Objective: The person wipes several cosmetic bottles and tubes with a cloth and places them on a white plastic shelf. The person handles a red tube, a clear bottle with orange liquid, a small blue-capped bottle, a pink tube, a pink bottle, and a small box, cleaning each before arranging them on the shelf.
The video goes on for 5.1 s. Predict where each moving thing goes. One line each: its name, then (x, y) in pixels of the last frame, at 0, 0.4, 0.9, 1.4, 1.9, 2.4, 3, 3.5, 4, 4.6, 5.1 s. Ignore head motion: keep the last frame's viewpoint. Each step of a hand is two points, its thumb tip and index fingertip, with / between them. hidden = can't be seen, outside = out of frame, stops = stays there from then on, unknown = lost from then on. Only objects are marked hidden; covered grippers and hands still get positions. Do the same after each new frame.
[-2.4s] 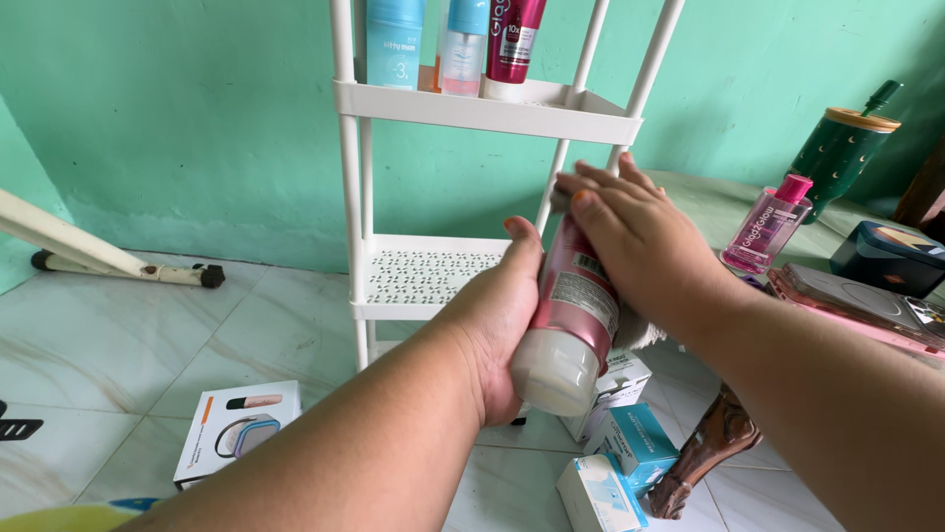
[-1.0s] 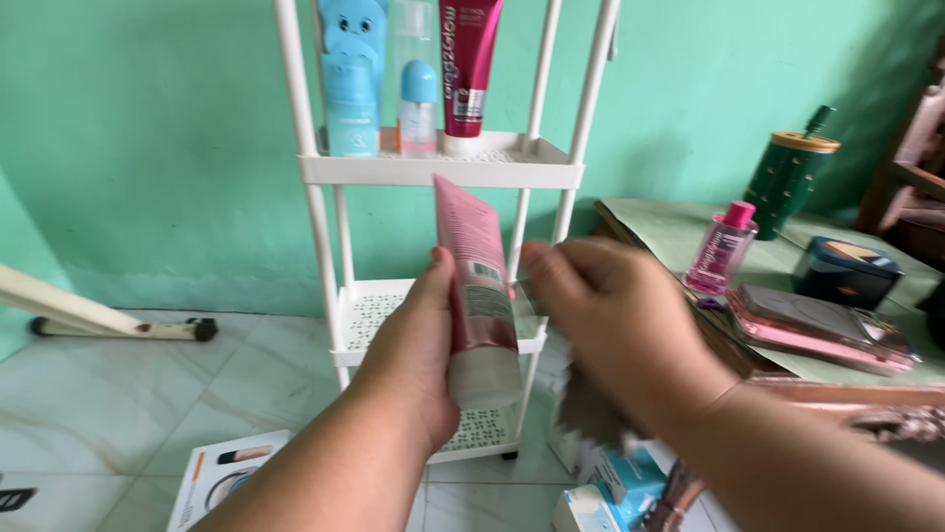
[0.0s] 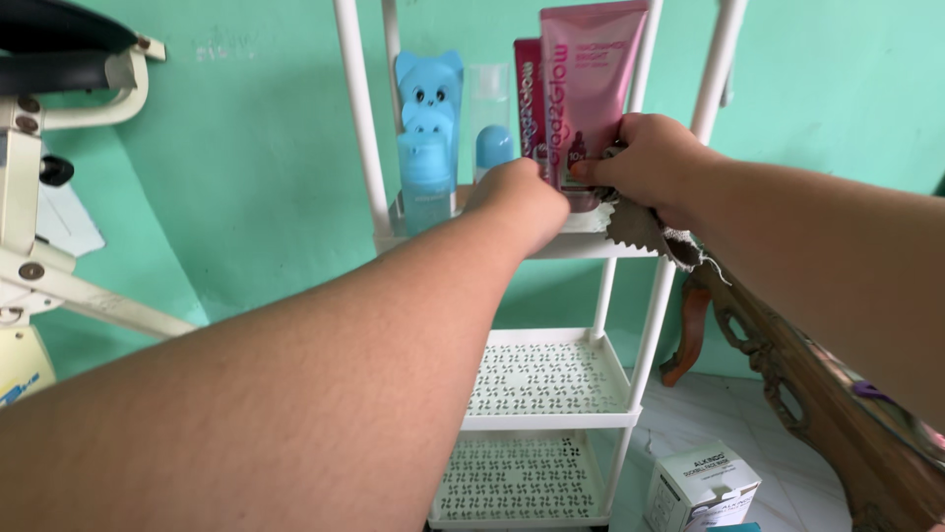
pink Glad2Glow tube with white cap: (588, 103) (561, 108) (558, 114) (562, 115) (548, 135) stops
gray cleaning cloth: (642, 226) (617, 215) (609, 223) (614, 226) (776, 272) (926, 367) (917, 319) (631, 335) (533, 351) (526, 366) (549, 366)
pink micellar water bottle: hidden hidden hidden hidden hidden (868, 302) (773, 288) (574, 370) (480, 408) (436, 419) (442, 440)
left hand: (564, 196)/(541, 177) (564, 215)/(545, 200) (563, 224)/(550, 214) (565, 226)/(557, 221) (629, 230)/(652, 204) (760, 276)/(784, 270) (797, 292)/(720, 235) (571, 281)/(608, 304) (463, 308)/(517, 311) (446, 314)/(458, 291) (445, 320)/(505, 328)
right hand: (571, 174)/(585, 163) (554, 169)/(560, 158) (549, 167)/(562, 153) (544, 183)/(563, 159) (796, 146)/(803, 151) (846, 291)/(917, 240) (767, 258)/(759, 232) (622, 237)/(615, 242) (524, 291)/(519, 244) (504, 288)/(506, 269) (501, 261)/(493, 261)

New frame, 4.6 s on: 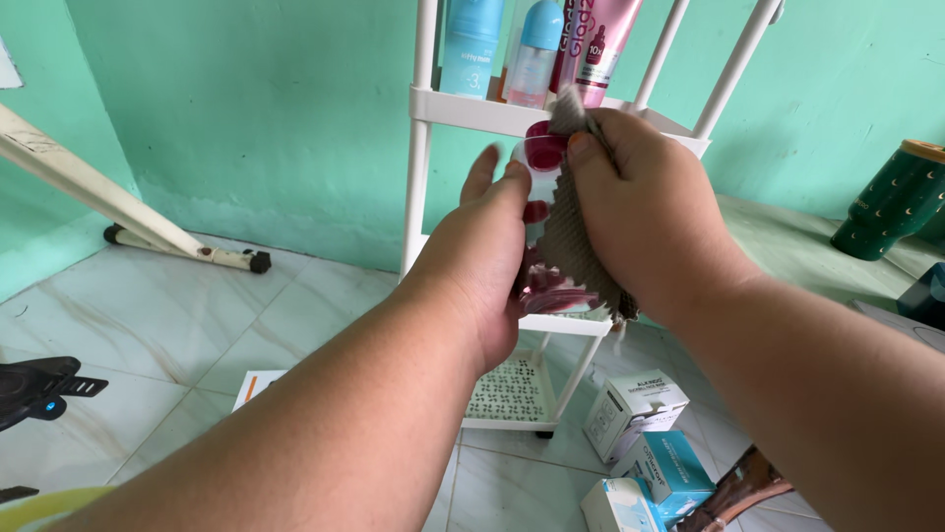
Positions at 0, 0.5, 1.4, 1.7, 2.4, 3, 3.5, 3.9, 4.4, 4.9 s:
gray cleaning cloth: (573, 236) (611, 225) (637, 261) (544, 326) (516, 268) (572, 286) (568, 281) (525, 330) (635, 249) (658, 271)
pink micellar water bottle: (545, 222) (568, 225) (583, 231) (507, 224) (493, 224) (529, 241) (523, 225) (487, 219) (581, 240) (600, 251)
left hand: (514, 171)/(510, 166) (524, 167)/(561, 198) (541, 166)/(577, 188) (490, 156)/(517, 164) (486, 172)/(478, 160) (493, 155)/(543, 175) (484, 168)/(531, 206) (445, 147)/(522, 166) (563, 147)/(603, 190) (585, 149)/(614, 196)
right hand: (577, 151)/(568, 145) (597, 109)/(572, 122) (655, 127)/(615, 144) (539, 223)/(520, 180) (525, 222)/(508, 158) (562, 169)/(538, 127) (573, 171)/(551, 143) (510, 227)/(499, 160) (661, 122)/(613, 133) (646, 114)/(605, 134)

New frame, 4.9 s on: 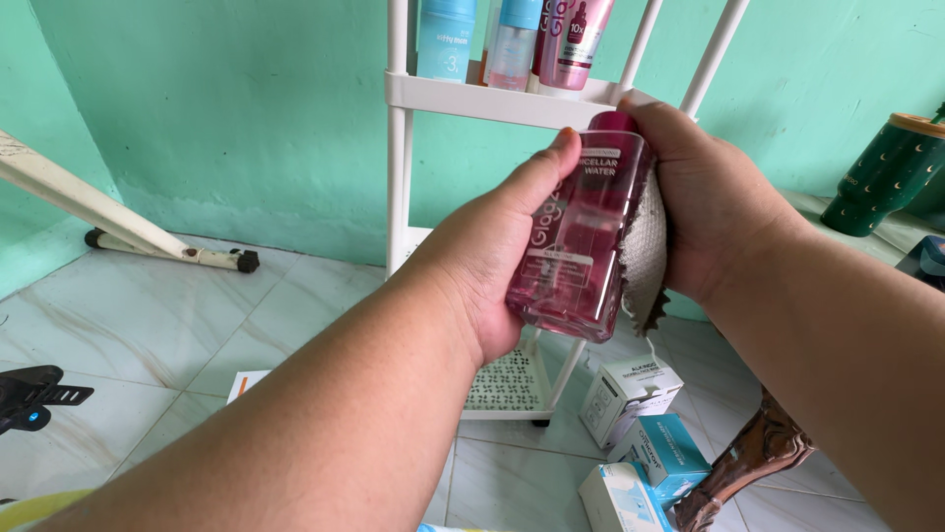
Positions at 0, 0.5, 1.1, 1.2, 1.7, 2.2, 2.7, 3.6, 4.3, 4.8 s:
gray cleaning cloth: (645, 251) (626, 262) (573, 296) (546, 325) (546, 348) (554, 355) (565, 354) (581, 302) (529, 344) (539, 350)
pink micellar water bottle: (585, 232) (567, 227) (531, 219) (505, 212) (500, 194) (498, 206) (526, 218) (535, 224) (499, 192) (501, 199)
left hand: (566, 125)/(598, 175) (545, 143)/(581, 174) (488, 152)/(544, 168) (456, 140)/(522, 157) (431, 131)/(502, 151) (446, 174)/(510, 185) (497, 128)/(537, 171) (505, 150)/(558, 166) (465, 134)/(497, 174) (461, 146)/(512, 171)
right hand: (630, 88)/(588, 111) (616, 95)/(576, 114) (559, 152)/(557, 115) (539, 192)/(544, 142) (537, 208)/(551, 154) (527, 236)/(521, 158) (564, 208)/(563, 153) (542, 140)/(558, 83) (512, 209)/(541, 148) (526, 206)/(544, 150)

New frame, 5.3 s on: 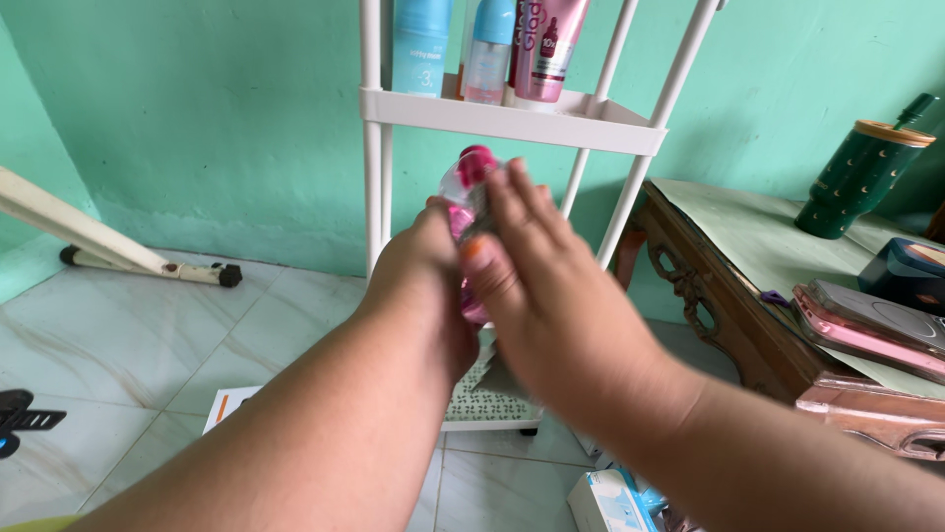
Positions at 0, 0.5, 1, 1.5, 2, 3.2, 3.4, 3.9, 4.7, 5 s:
gray cleaning cloth: (502, 372) (585, 310) (619, 281) (674, 317) (493, 219) (534, 323) (573, 314) (567, 146) (517, 204) (553, 122)
pink micellar water bottle: (470, 229) (540, 254) (560, 257) (564, 307) (498, 268) (509, 217) (531, 218) (537, 220) (480, 208) (541, 237)
left hand: (453, 192)/(498, 211) (521, 171)/(562, 205) (545, 172)/(576, 205) (589, 221)/(584, 259) (467, 175)/(495, 207) (474, 147)/(501, 194) (507, 150)/(542, 186) (488, 164)/(534, 193) (430, 150)/(492, 172) (489, 171)/(546, 212)
right hand: (477, 248)/(499, 175) (604, 154)/(567, 165) (641, 155)/(596, 159) (584, 194)/(589, 219) (521, 239)/(503, 169) (550, 193)/(547, 174) (582, 162)/(535, 195) (577, 144)/(564, 130) (522, 218)/(537, 169) (564, 153)/(566, 118)

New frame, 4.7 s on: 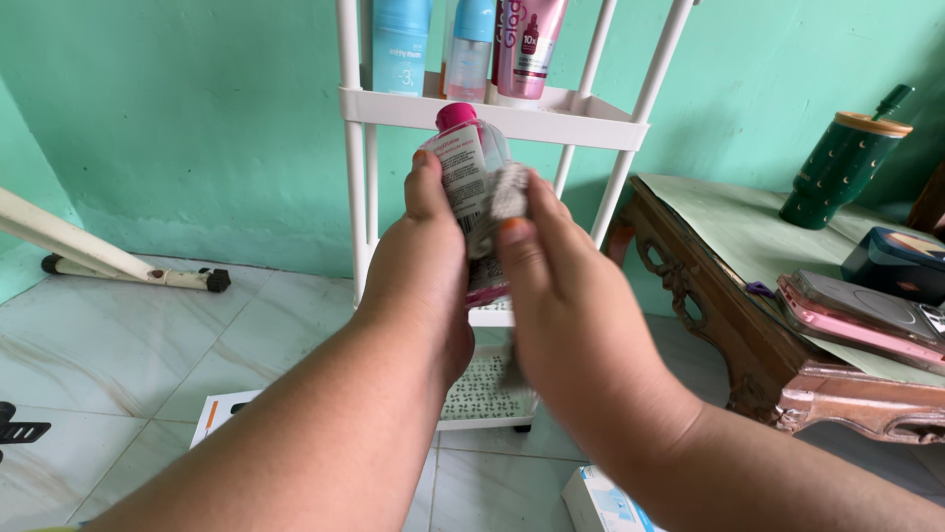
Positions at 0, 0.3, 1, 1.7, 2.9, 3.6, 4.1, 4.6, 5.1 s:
gray cleaning cloth: (509, 199) (546, 117) (580, 317) (524, 298) (624, 302) (631, 298) (700, 259) (719, 253) (635, 161)
pink micellar water bottle: (472, 204) (535, 233) (530, 221) (506, 212) (568, 268) (585, 246) (598, 200) (583, 82) (594, 36)
left hand: (422, 145)/(486, 167) (481, 167)/(540, 208) (508, 169)/(549, 180) (460, 115)/(531, 157) (545, 185)/(563, 198) (550, 169)/(582, 203) (589, 121)/(672, 168) (587, 21)/(579, 52) (568, 57)/(549, 29)
right hand: (514, 214)/(530, 164) (557, 148)/(560, 113) (588, 174)/(550, 178) (520, 167)/(507, 92) (563, 154)/(563, 135) (611, 122)/(571, 142) (692, 105)/(635, 114) (627, 102)/(612, 137) (584, 72)/(589, 51)

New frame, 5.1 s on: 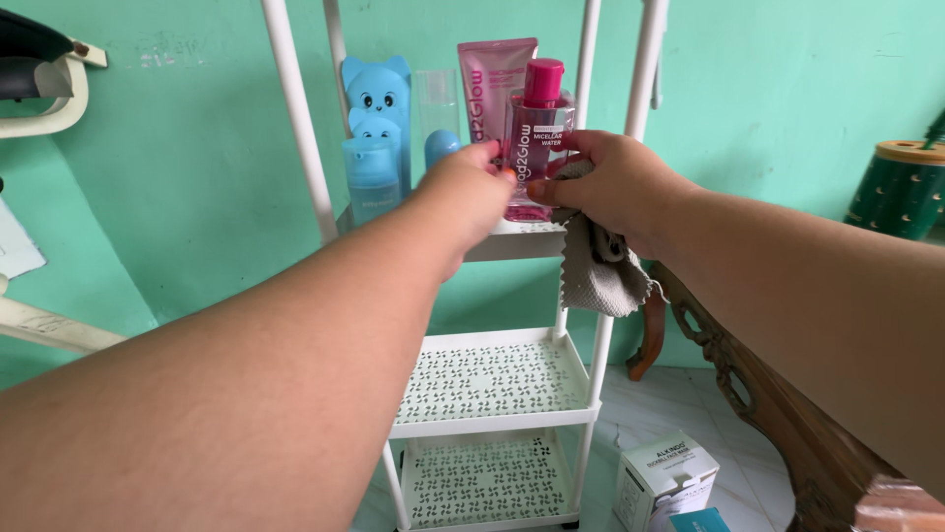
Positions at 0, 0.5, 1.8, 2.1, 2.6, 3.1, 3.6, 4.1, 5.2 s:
gray cleaning cloth: (601, 263) (590, 274) (593, 256) (590, 262) (580, 272) (888, 350) outside outside (722, 316)
pink micellar water bottle: (539, 148) (510, 171) (506, 177) (505, 181) (509, 172) stops
dark blue tin box with patterned lid: outside outside outside outside outside outside outside outside (544, 365)
left hand: (514, 174)/(499, 144) (508, 220)/(490, 206) (495, 226)/(505, 214) (498, 230)/(508, 214) (481, 210)/(474, 191) (610, 266)/(620, 230) (700, 283)/(713, 263) (682, 293)/(692, 282) (501, 322)/(534, 332)
right hand: (527, 192)/(538, 160) (511, 224)/(522, 191) (543, 206)/(521, 192) (535, 209)/(514, 195) (549, 202)/(541, 145) (897, 217)/(893, 251) (940, 315)/outside (942, 306)/outside (679, 188)/(662, 226)

